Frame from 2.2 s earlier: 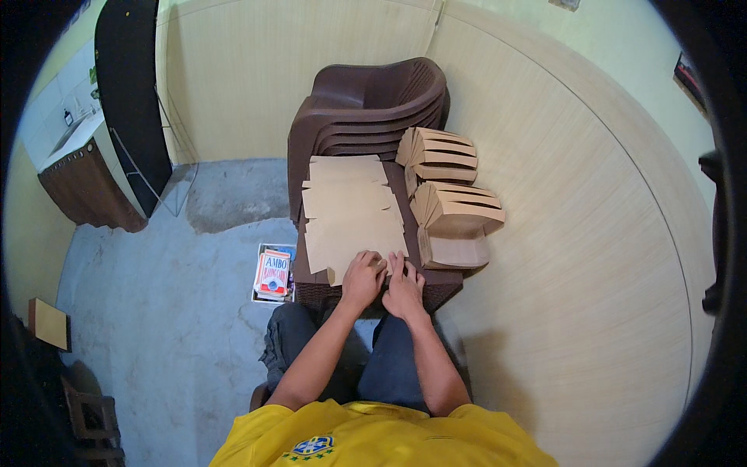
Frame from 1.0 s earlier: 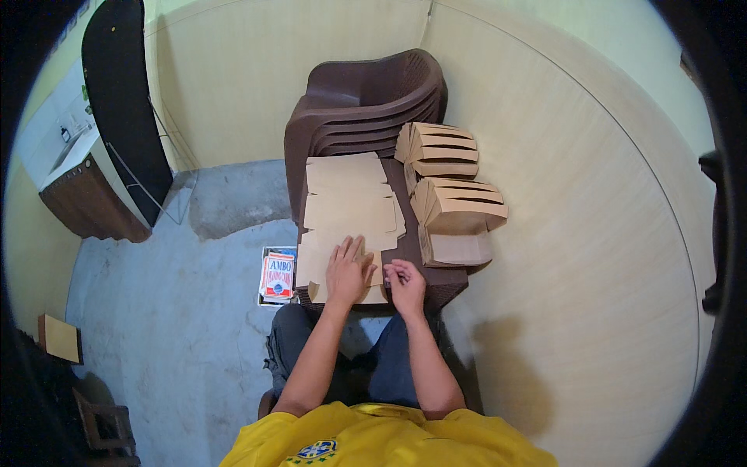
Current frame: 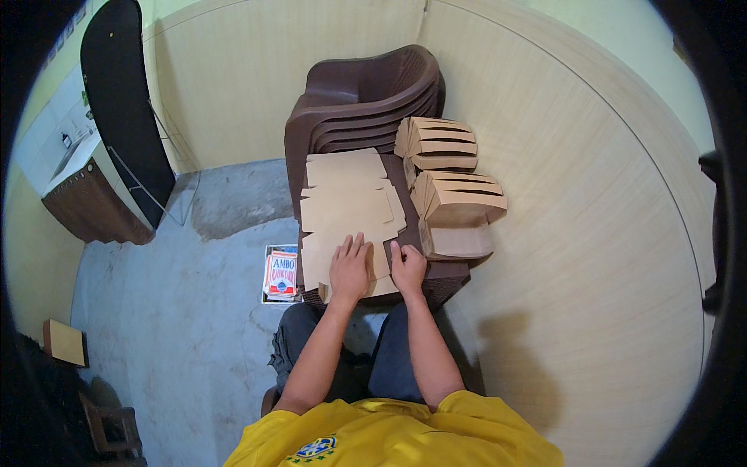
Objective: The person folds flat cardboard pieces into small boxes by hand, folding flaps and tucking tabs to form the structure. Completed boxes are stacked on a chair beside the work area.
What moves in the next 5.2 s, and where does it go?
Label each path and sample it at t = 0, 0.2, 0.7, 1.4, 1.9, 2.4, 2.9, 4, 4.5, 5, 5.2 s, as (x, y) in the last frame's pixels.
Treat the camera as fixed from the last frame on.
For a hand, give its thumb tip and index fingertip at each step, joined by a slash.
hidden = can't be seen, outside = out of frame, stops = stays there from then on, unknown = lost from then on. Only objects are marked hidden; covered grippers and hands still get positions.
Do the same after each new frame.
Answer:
flat cardboard box blank: (344, 239) (342, 238) (335, 255) (322, 258) (325, 263) (329, 264) (343, 277) (359, 266) (363, 241) (347, 233) (339, 226)
left hand: (368, 261)/(367, 242) (371, 262)/(368, 240) (369, 259)/(350, 239) (361, 273)/(352, 263) (357, 266)/(358, 257) (355, 263)/(348, 250) (368, 285)/(362, 262) (351, 258)/(318, 224) (354, 255)/(333, 218) (363, 252)/(361, 230) (361, 254)/(359, 230)
right hand: (392, 243)/(398, 257) (406, 251)/(405, 253) (374, 299)/(373, 274) (377, 262)/(390, 238) (370, 266)/(399, 230) (390, 248)/(405, 231) (403, 249)/(398, 247) (405, 271)/(411, 249) (413, 262)/(414, 245) (386, 254)/(394, 232) (366, 256)/(378, 224)

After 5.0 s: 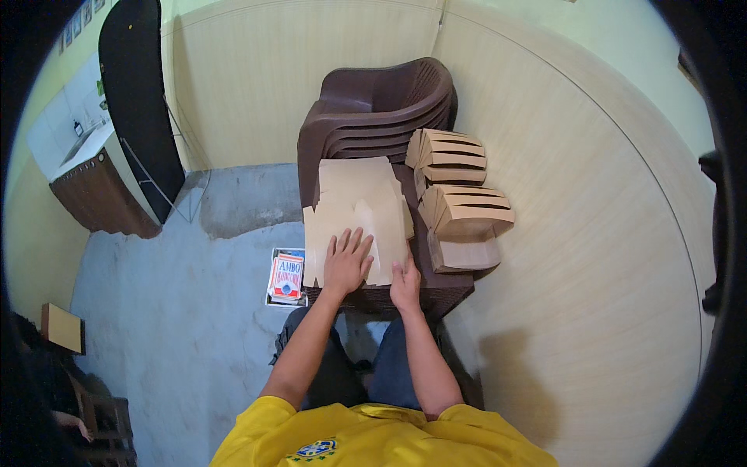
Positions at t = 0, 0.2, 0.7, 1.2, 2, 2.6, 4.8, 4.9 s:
flat cardboard box blank: (356, 239) (348, 232) (349, 237) (346, 244) (346, 240) (338, 246) (341, 235) (340, 236)
stack of flat cardboard blanks: (360, 187) (360, 187) (360, 187) (360, 187) (363, 175) (372, 187) (365, 277) (365, 277)
left hand: (370, 259)/(370, 237) (369, 261)/(368, 237) (350, 223)/(349, 209) (358, 221)/(356, 195) (365, 226)/(367, 206) (367, 235)/(360, 211) (311, 237)/(299, 215) (313, 237)/(299, 215)
right hand: (393, 262)/(402, 241) (374, 263)/(387, 232) (366, 282)/(354, 248) (349, 294)/(351, 257) (388, 225)/(414, 214) (383, 230)/(409, 228) (354, 273)/(366, 227) (354, 271)/(368, 226)

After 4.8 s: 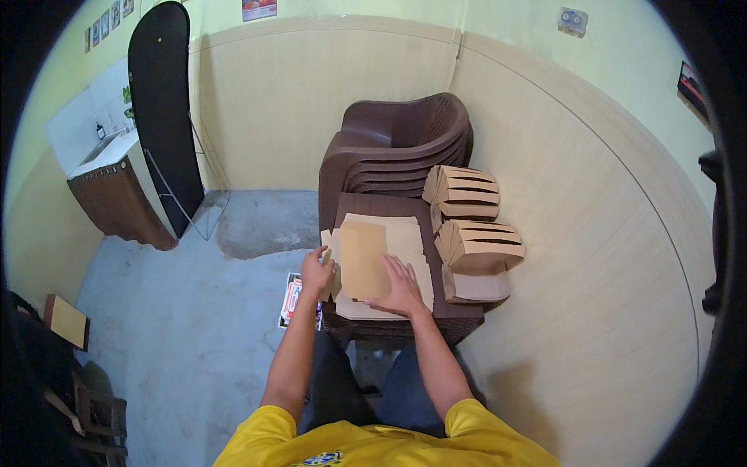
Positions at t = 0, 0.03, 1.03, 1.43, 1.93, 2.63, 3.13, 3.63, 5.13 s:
flat cardboard box blank: (358, 262) (357, 262) (365, 256) (363, 262) (369, 260) (374, 246) (369, 245) (359, 272) (359, 262)
left hand: (330, 261)/(318, 239) (331, 261)/(319, 239) (340, 292)/(332, 270) (320, 282)/(292, 250) (339, 289)/(335, 268) (347, 272)/(347, 255) (352, 261)/(327, 243) (379, 284)/(377, 256) (361, 250)/(359, 241)
right hand: (369, 297)/(383, 255) (369, 296)/(385, 254) (404, 277)/(390, 264) (396, 305)/(389, 274) (408, 299)/(390, 274) (401, 276)/(403, 261) (395, 260)/(418, 245) (385, 252)/(414, 245) (372, 291)/(384, 266)

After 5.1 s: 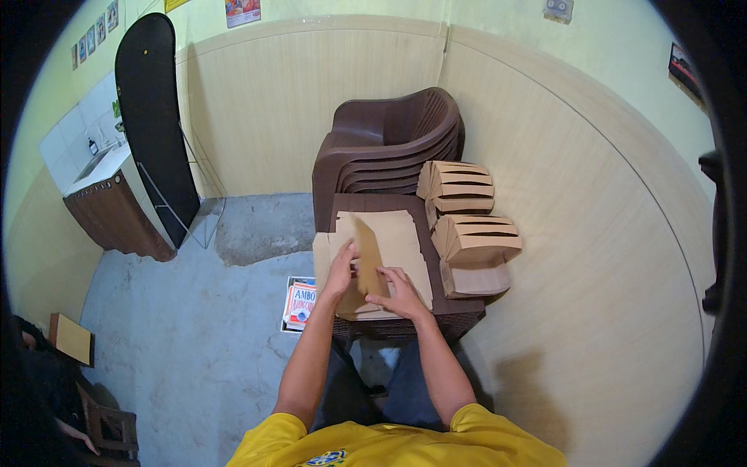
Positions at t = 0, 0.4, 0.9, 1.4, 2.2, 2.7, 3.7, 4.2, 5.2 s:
left hand: (358, 254)/(355, 245) (368, 296)/(360, 270) (363, 291)/(359, 282) (358, 281)/(359, 268) (359, 284)/(359, 271) (359, 249)/(352, 223) (369, 249)/(361, 237) (377, 237)/(360, 226) (372, 245)/(370, 224)
right hand: (371, 295)/(381, 268) (404, 274)/(428, 246) (371, 297)/(371, 280) (370, 272)/(376, 272) (374, 284)/(378, 264) (378, 271)/(381, 260) (377, 267)/(379, 262) (379, 265)/(379, 262) (383, 262)/(382, 263)

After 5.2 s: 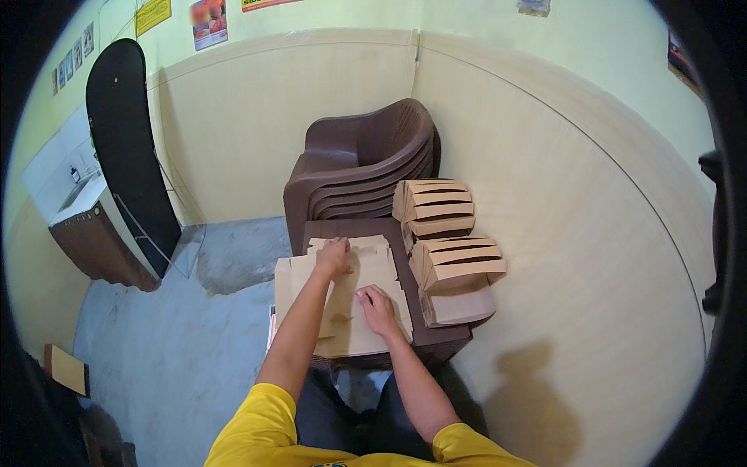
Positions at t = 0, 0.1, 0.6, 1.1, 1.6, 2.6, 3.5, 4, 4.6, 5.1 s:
left hand: (349, 272)/(345, 251) (350, 272)/(350, 252) (361, 275)/(363, 261) (381, 284)/(372, 256) (376, 280)/(356, 267) (370, 281)/(372, 259) (371, 281)/(372, 258) (372, 281)/(374, 258) (376, 276)/(374, 256) (381, 292)/(374, 257)
right hand: (359, 292)/(359, 293) (359, 292)/(359, 294) (361, 292)/(361, 294) (366, 291)/(362, 293) (367, 293)/(366, 294) (388, 289)/(397, 282) (388, 281)/(395, 272) (385, 291)/(389, 269) (351, 312)/(378, 277) (365, 326)/(396, 298)

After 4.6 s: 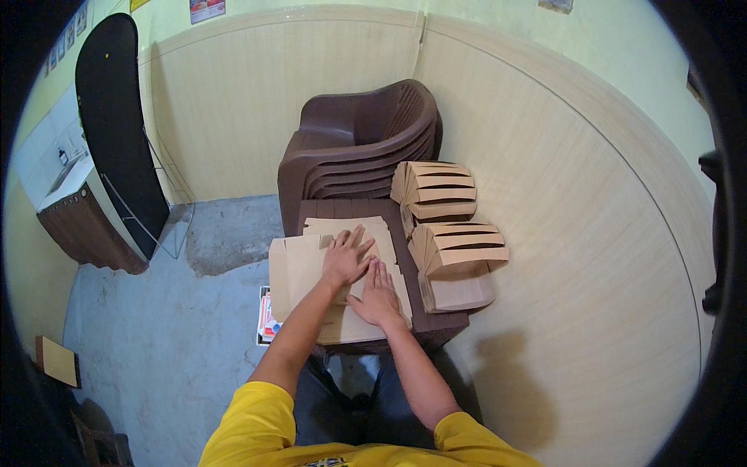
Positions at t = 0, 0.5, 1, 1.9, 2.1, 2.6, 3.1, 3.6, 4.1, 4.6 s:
left hand: (374, 259)/(371, 238) (379, 275)/(371, 239) (372, 274)/(372, 236) (370, 286)/(366, 268) (368, 314)/(363, 299) (366, 305)/(360, 298) (362, 287)/(357, 283) (362, 303)/(352, 286) (357, 305)/(352, 285) (354, 303)/(353, 287)
right hand: (347, 296)/(376, 260) (363, 311)/(394, 282) (350, 268)/(378, 234) (395, 295)/(390, 284) (392, 299)/(390, 284) (387, 305)/(387, 289) (368, 300)/(388, 285) (370, 298)/(390, 261) (380, 291)/(390, 265) (390, 285)/(391, 269)

